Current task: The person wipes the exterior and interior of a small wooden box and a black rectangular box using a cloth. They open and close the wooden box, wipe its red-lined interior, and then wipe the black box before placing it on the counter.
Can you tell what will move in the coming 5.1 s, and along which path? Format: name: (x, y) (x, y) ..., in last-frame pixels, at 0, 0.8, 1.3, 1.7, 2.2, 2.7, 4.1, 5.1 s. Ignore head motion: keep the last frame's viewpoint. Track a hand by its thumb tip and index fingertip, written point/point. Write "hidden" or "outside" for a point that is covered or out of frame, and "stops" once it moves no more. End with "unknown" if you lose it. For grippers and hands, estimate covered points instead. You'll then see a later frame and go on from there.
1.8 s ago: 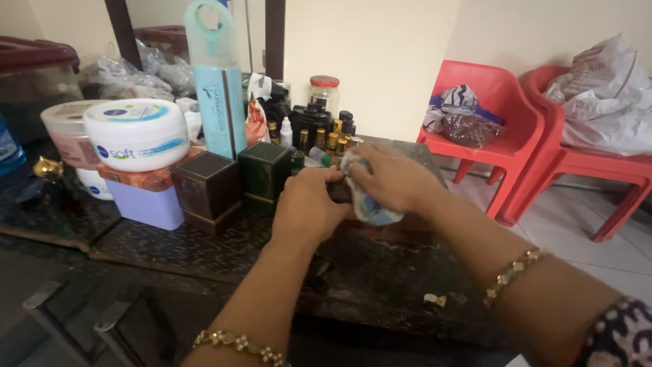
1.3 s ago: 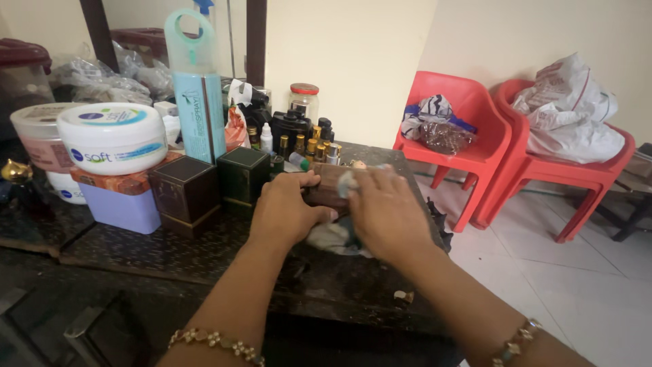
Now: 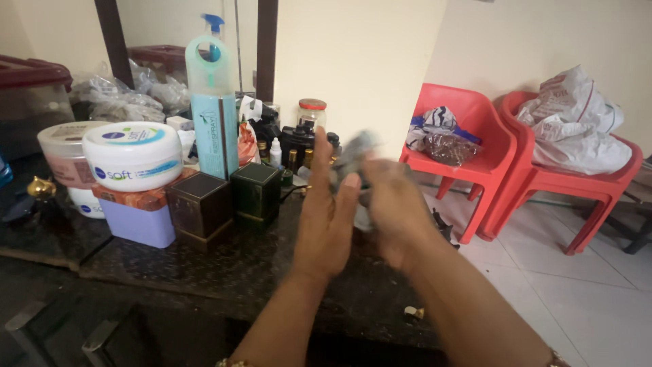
crumpled blue-grey cloth: (354, 168) (327, 212) (325, 214) (326, 215) (314, 209) (310, 197) (322, 172) (354, 110)
brown wooden box: hidden (369, 217) (374, 219) (377, 226) (364, 221) (352, 223) (339, 208) (325, 193)
left hand: (345, 179)/(320, 134) (331, 199)/(312, 208) (324, 185)/(313, 191) (333, 194)/(315, 204) (314, 183)/(314, 195) (322, 196)/(297, 184) (325, 180)/(313, 173) (349, 106)/(354, 134)
right hand: (368, 153)/(348, 162) (387, 192)/(384, 198) (398, 194)/(390, 199) (391, 208)/(391, 208) (375, 236)/(377, 204) (349, 240)/(356, 216) (344, 220)/(372, 208) (356, 109)/(358, 101)

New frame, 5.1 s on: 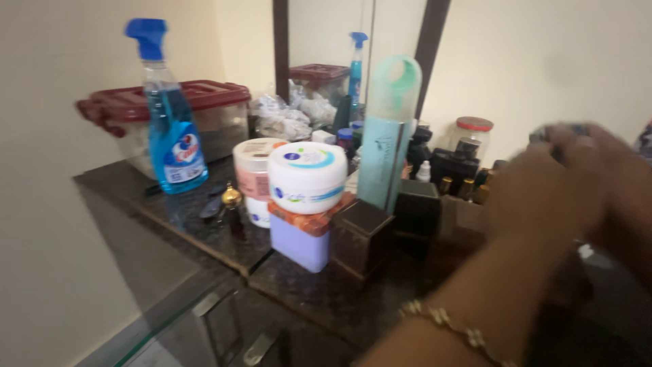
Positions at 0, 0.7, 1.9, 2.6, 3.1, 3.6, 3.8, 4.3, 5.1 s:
crumpled blue-grey cloth: (555, 135) (500, 168) (492, 138) (500, 134) (506, 130) (591, 96) (606, 127) (596, 227) (539, 283)
black Dakar perfume bottle: (453, 168) hidden hidden (477, 156) (474, 145) (464, 129) (457, 159) (444, 254) (420, 270)
black perfume bottle with silver cap: hidden hidden hidden hidden (506, 165) (566, 137) (596, 178) (602, 286) (561, 340)
left hand: (571, 132)/(555, 168) (484, 155)/(470, 148) (469, 158)/(467, 151) (479, 135)/(464, 122) (474, 125)/(457, 105) (471, 132)/(444, 100) (466, 164)/(443, 118) (446, 263)/(431, 208) (405, 268)/(401, 240)
right hand: (553, 132)/(552, 121) (476, 161)/(469, 142) (477, 152)/(473, 130) (481, 176)/(478, 144) (497, 157)/(500, 117) (576, 140)/(581, 87) (586, 178)/(579, 121) (575, 271)/(570, 201) (534, 316)/(515, 241)

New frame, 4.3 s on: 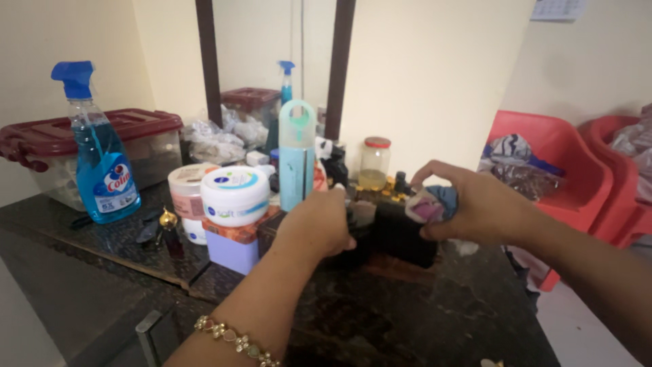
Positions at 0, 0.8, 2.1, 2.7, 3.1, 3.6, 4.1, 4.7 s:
crumpled blue-grey cloth: (432, 205) (407, 249) (463, 191) (435, 206) (421, 204) (419, 210) (414, 197) (439, 204)
black Dakar perfume bottle: (349, 240) (335, 255) (346, 186) (398, 213) (392, 232) (379, 256) (410, 231) (417, 239)
black perfume bottle with silver cap: (404, 234) (392, 273) (403, 272) hidden hidden hidden hidden hidden
left hand: (350, 246)/(337, 205) (322, 255)/(318, 233) (331, 168)/(336, 165) (375, 204)/(400, 206) (376, 213)/(399, 210) (364, 223)/(384, 205) (379, 171)/(432, 171) (392, 195)/(412, 194)
right hand: (422, 236)/(419, 190) (404, 273)/(392, 222) (484, 184)/(490, 177) (438, 201)/(446, 194) (423, 220)/(422, 212) (422, 232)/(414, 212) (411, 221)/(408, 195) (437, 223)/(439, 201)

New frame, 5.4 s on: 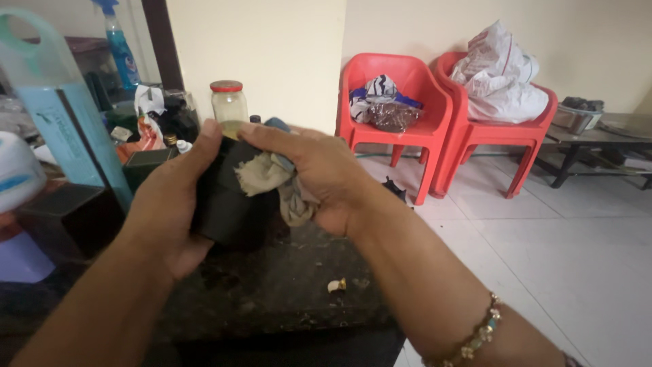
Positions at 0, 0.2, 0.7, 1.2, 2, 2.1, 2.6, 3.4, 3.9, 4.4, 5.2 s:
crumpled blue-grey cloth: (277, 173) (276, 156) (273, 167) (270, 159) (273, 153) (279, 148) (212, 140) (267, 172) (239, 176) (266, 176) (300, 144)
black Dakar perfume bottle: (234, 192) (252, 192) (245, 198) (237, 195) (255, 196) (254, 195) (194, 172) (235, 192) (209, 188) (181, 155) (230, 159)
left hand: (209, 125)/(245, 143) (202, 131)/(216, 154) (239, 157)/(267, 171) (229, 152)/(259, 163) (234, 165)/(274, 183) (205, 136)/(273, 149) (132, 135)/(231, 117) (211, 125)/(248, 140) (180, 120)/(225, 138) (105, 103)/(150, 102) (187, 112)/(189, 118)
right hand: (251, 126)/(247, 141) (259, 117)/(253, 125) (240, 115)/(228, 130) (236, 115)/(229, 127) (274, 89)/(254, 119) (289, 93)/(265, 126) (195, 133)/(201, 93) (280, 105)/(254, 101) (256, 104)/(223, 99) (280, 123)/(253, 126) (260, 120)/(260, 112)

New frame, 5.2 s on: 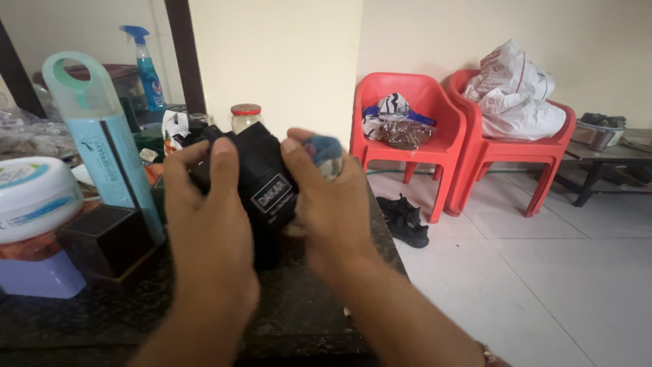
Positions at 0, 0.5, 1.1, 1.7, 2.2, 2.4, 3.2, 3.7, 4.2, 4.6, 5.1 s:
crumpled blue-grey cloth: (322, 163) (269, 203) (233, 167) (248, 169) (284, 145) (232, 181) (205, 170) (220, 171) (239, 159) (296, 181) (307, 121)
black Dakar perfume bottle: (257, 177) (228, 189) (211, 207) (227, 207) (265, 201) (253, 202) (195, 208) (202, 218) (219, 207) (267, 200) (265, 175)
left hand: (220, 136)/(220, 139) (176, 144)/(189, 161) (174, 162)/(200, 170) (188, 155)/(207, 170) (223, 150)/(238, 167) (194, 131)/(248, 146) (154, 142)/(198, 137) (180, 165)/(212, 161) (187, 171)/(189, 133) (263, 143)/(237, 106) (283, 177)/(281, 168)
right hand: (286, 141)/(284, 133) (285, 164)/(270, 156) (242, 172)/(263, 127) (254, 161)/(273, 132) (298, 124)/(276, 131) (219, 170)/(223, 155) (217, 161)/(197, 151) (217, 176)/(218, 166) (252, 155)/(242, 171) (283, 171)/(263, 186) (311, 108)/(299, 114)

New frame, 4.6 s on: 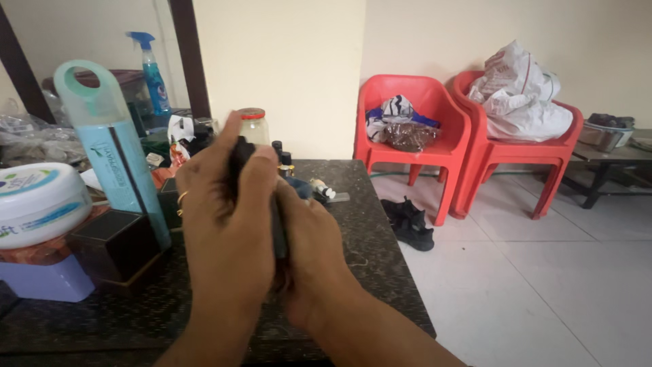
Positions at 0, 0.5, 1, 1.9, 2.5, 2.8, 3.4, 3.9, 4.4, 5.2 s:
crumpled blue-grey cloth: (296, 190) (306, 131) (295, 154) (302, 156) (294, 163) (347, 120) (272, 176) (279, 169) (283, 165) (292, 146)
black Dakar perfume bottle: (267, 209) (265, 184) (271, 211) (273, 208) (266, 209) (271, 194) (242, 195) (250, 184) (245, 188) (253, 193)
left hand: (262, 153)/(237, 116) (283, 186)/(281, 176) (291, 204)/(296, 181) (293, 223)/(289, 197) (291, 221)/(289, 200) (279, 210)/(282, 198) (268, 192)/(266, 185) (281, 187)/(281, 178) (269, 192)/(253, 172) (273, 196)/(254, 191)
right hand: (284, 180)/(263, 195) (310, 118)/(299, 123) (282, 159)/(279, 167) (286, 167)/(294, 177) (282, 147)/(279, 141) (318, 129)/(321, 112) (249, 173)/(256, 149) (256, 162)/(261, 140) (260, 151)/(266, 138) (258, 176)/(254, 144)

